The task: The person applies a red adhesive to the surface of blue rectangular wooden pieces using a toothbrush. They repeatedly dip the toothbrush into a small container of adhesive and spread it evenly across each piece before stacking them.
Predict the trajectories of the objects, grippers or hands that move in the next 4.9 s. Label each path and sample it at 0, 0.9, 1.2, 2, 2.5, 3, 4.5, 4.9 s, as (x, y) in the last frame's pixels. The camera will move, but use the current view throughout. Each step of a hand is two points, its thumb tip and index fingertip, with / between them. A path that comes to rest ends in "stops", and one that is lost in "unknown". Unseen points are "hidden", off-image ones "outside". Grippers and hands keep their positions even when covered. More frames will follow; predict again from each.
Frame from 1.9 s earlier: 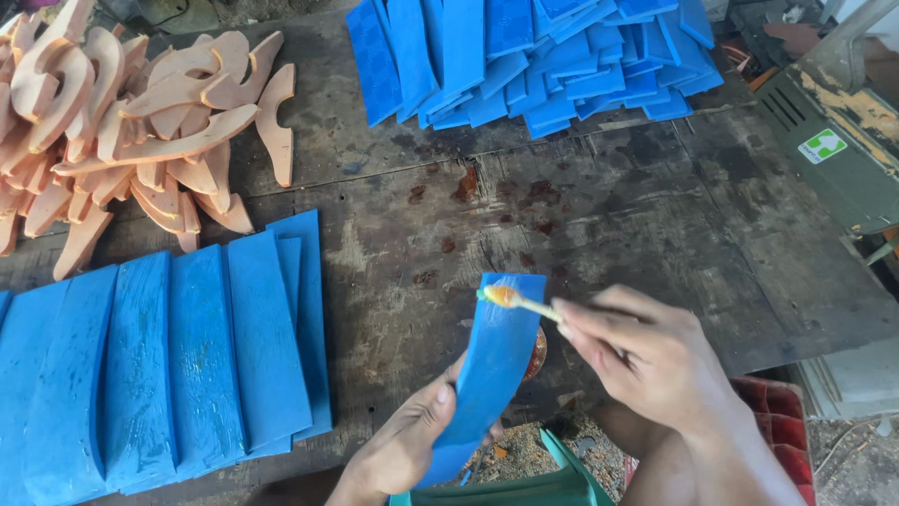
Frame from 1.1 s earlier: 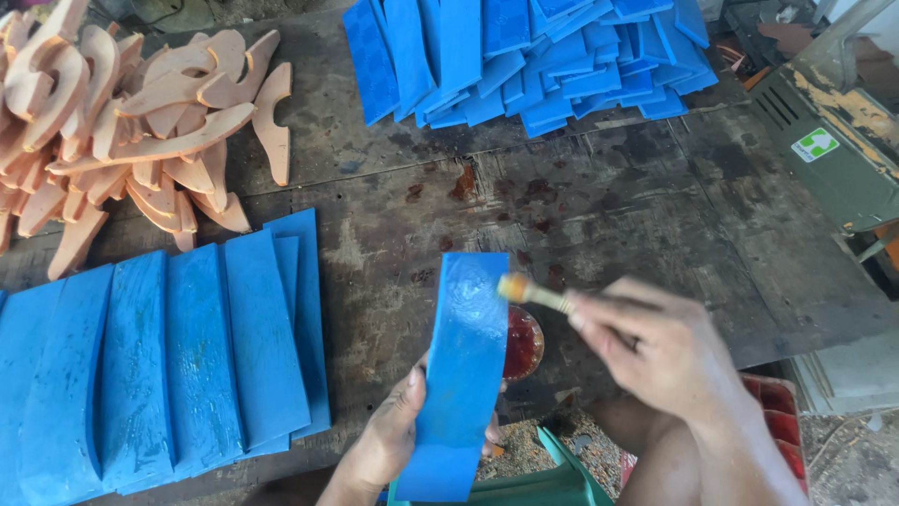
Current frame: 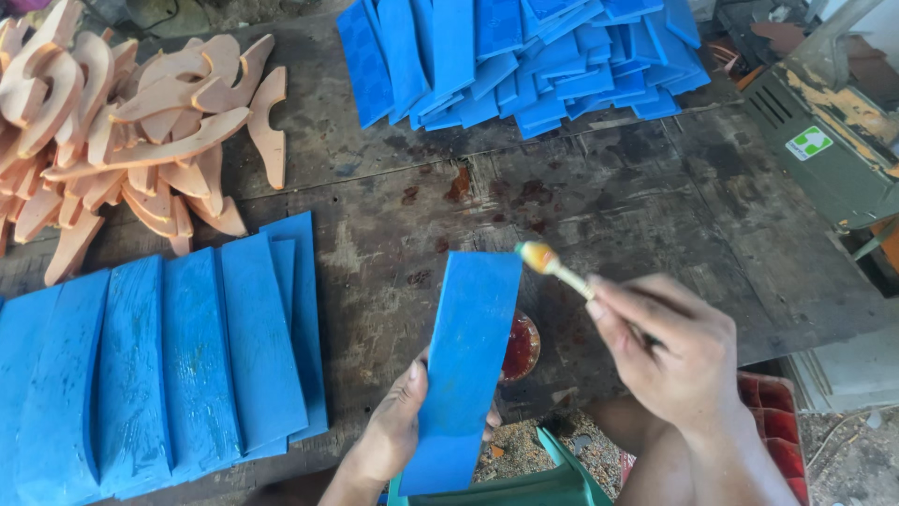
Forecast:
blue rectangular strip: (462, 372) (442, 356) (425, 350) (482, 404) (377, 381) (382, 383) (418, 390) (442, 403)
green and white toothbrush: (579, 285) (493, 362) (492, 382) (598, 242) (530, 355) (530, 371) (474, 351) (482, 316)
left hand: (413, 363)/(477, 352) (337, 330)/(445, 300) (325, 327)/(425, 300) (364, 358)/(466, 398) (343, 341)/(370, 329) (353, 348)/(378, 338) (317, 350)/(413, 309) (351, 359)/(447, 320)
right hand: (589, 309)/(586, 283) (512, 390)/(492, 381) (514, 396)/(487, 391) (550, 305)/(547, 273) (560, 386)/(553, 346) (571, 394)/(556, 373) (491, 366)/(468, 342) (506, 332)/(484, 312)

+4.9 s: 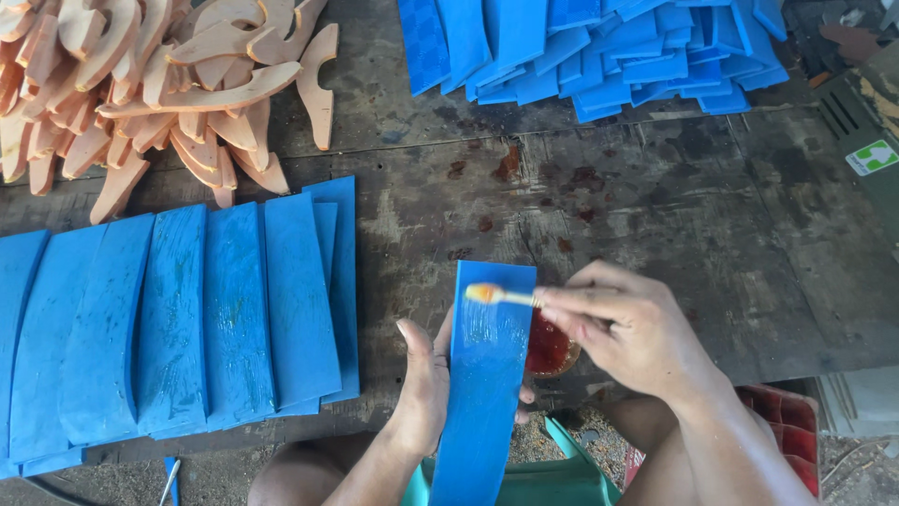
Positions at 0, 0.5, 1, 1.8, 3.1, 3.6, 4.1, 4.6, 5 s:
blue rectangular strip: (485, 382) (497, 387) (494, 385) (485, 384) (481, 382) (480, 382) (486, 383) (447, 356) (433, 359)
green and white toothbrush: (534, 299) (548, 297) (571, 283) (567, 299) (516, 376) (557, 345) (536, 367) (534, 367) (543, 447)
left hand: (400, 328)/(492, 300) (411, 332)/(493, 291) (414, 332)/(503, 295) (384, 336)/(476, 288) (387, 330)/(491, 294) (391, 326)/(481, 285) (387, 318)/(485, 284) (338, 282)/(446, 259) (320, 278)/(441, 268)
right hand: (557, 319)/(537, 296) (573, 317)/(555, 294) (570, 308)/(566, 276) (592, 325)/(581, 293) (541, 387)/(524, 371) (569, 362)/(552, 348) (557, 383)/(540, 363) (560, 386)/(540, 360) (565, 452)/(535, 443)

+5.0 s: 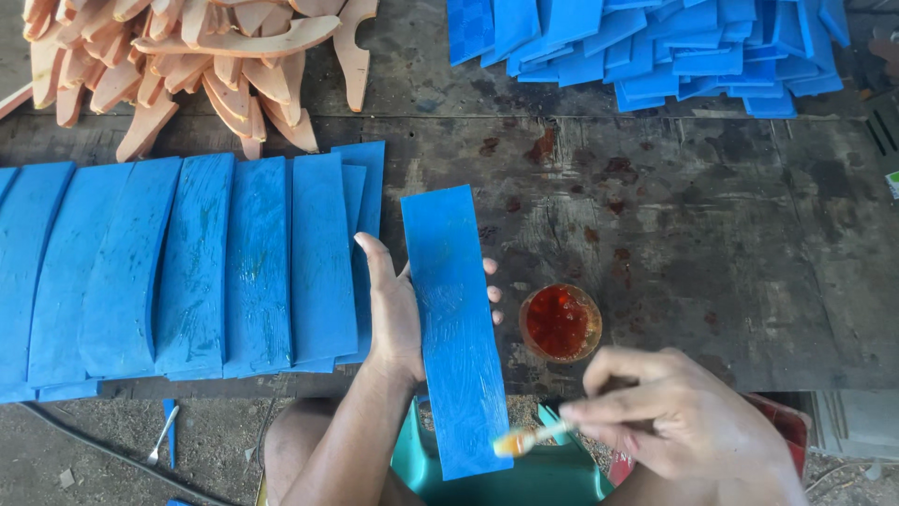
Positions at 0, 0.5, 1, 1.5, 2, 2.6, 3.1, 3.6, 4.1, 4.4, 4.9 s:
blue rectangular strip: (455, 332) (436, 314) (517, 368) (589, 345) (338, 262) (316, 250) (315, 249) (314, 245) stops
green and white toothbrush: (559, 427) (559, 449) (661, 266) (706, 261) (707, 269) (701, 275) (695, 278) (699, 280) (702, 280) (722, 270) (720, 263)
left hand: (352, 238)/(471, 242) (314, 230)/(436, 226) (412, 276)/(560, 309) (539, 449)/(510, 343) (360, 300)/(293, 272) (356, 252)/(279, 235) (352, 255)/(283, 238) (358, 244)/(335, 234) (266, 255)/(270, 281) (404, 293)/(405, 306) (484, 266)/(469, 291)
right hand: (580, 435)/(553, 423) (574, 450)/(554, 445) (626, 340)/(593, 266) (652, 363)/(618, 257) (660, 297)/(638, 242) (644, 316)/(633, 262) (642, 316)/(630, 265) (645, 315)/(631, 268) (655, 308)/(637, 264) (685, 288)/(650, 255) (689, 280)/(649, 270)

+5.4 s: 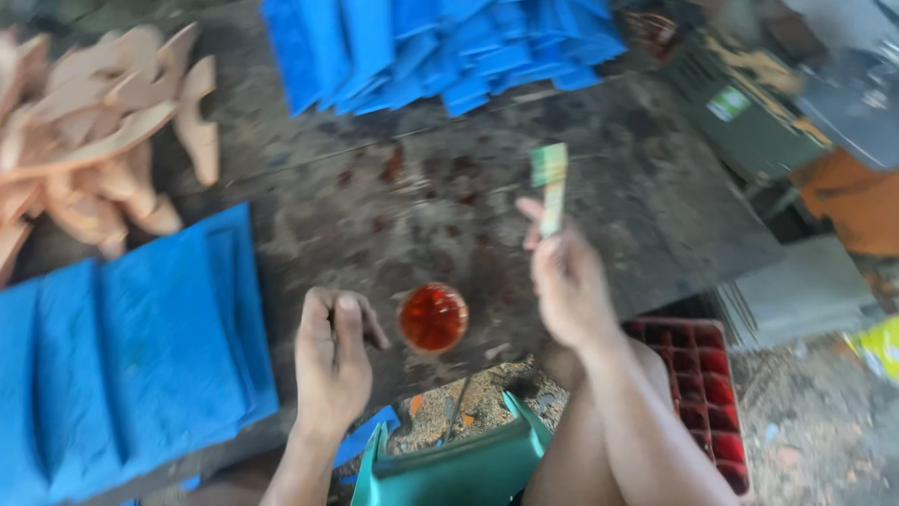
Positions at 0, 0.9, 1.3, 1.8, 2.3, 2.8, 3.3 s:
green and white toothbrush: (552, 208) (296, 306) (218, 377) (193, 414) (287, 344) (371, 281) (302, 342)
red plastic bottle crate: (691, 401) (689, 395) (735, 407) (833, 271) (606, 176) (588, 154) (463, 155)
left hand: (369, 305)/(370, 313) (340, 335)/(336, 362) (279, 370)/(268, 397) (254, 407)/(259, 429) unknown
right hand: (538, 242)/(519, 211) (647, 391)/(660, 395) (703, 386)/(704, 378) (777, 309)/(771, 283) (665, 215)/(653, 199) (608, 232)/(636, 189) (486, 226)/(514, 194)

